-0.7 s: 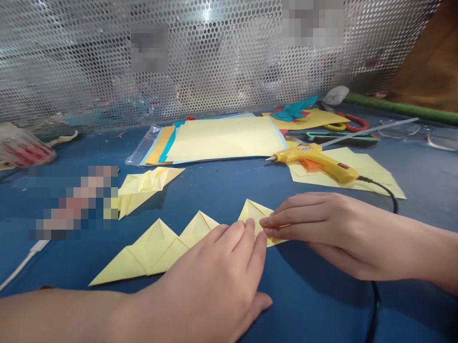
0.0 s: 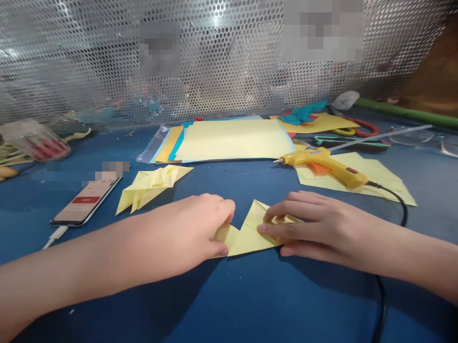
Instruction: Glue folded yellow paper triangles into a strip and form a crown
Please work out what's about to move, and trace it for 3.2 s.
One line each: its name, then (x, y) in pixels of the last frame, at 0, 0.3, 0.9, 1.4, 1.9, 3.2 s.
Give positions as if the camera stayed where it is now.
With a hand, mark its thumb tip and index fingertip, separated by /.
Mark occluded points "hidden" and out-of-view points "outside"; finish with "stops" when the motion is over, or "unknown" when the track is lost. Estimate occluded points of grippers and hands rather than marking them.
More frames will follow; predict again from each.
strip of joined yellow paper triangles: (200, 240) (204, 241) (194, 229) (203, 236) (204, 237) (202, 231)
folded yellow paper triangle: (260, 231) (271, 239) (275, 236) (268, 237) (268, 239) (272, 239)
left hand: (221, 242)/(216, 240) (221, 243)/(219, 234) (224, 208)/(218, 213) (241, 234)/(249, 249) (245, 249)/(256, 242) (211, 262)/(243, 247)
right hand: (281, 247)/(260, 234) (284, 254)/(251, 223) (298, 243)/(272, 252) (292, 247)/(260, 252) (282, 251)/(254, 248) (282, 249)/(261, 247)

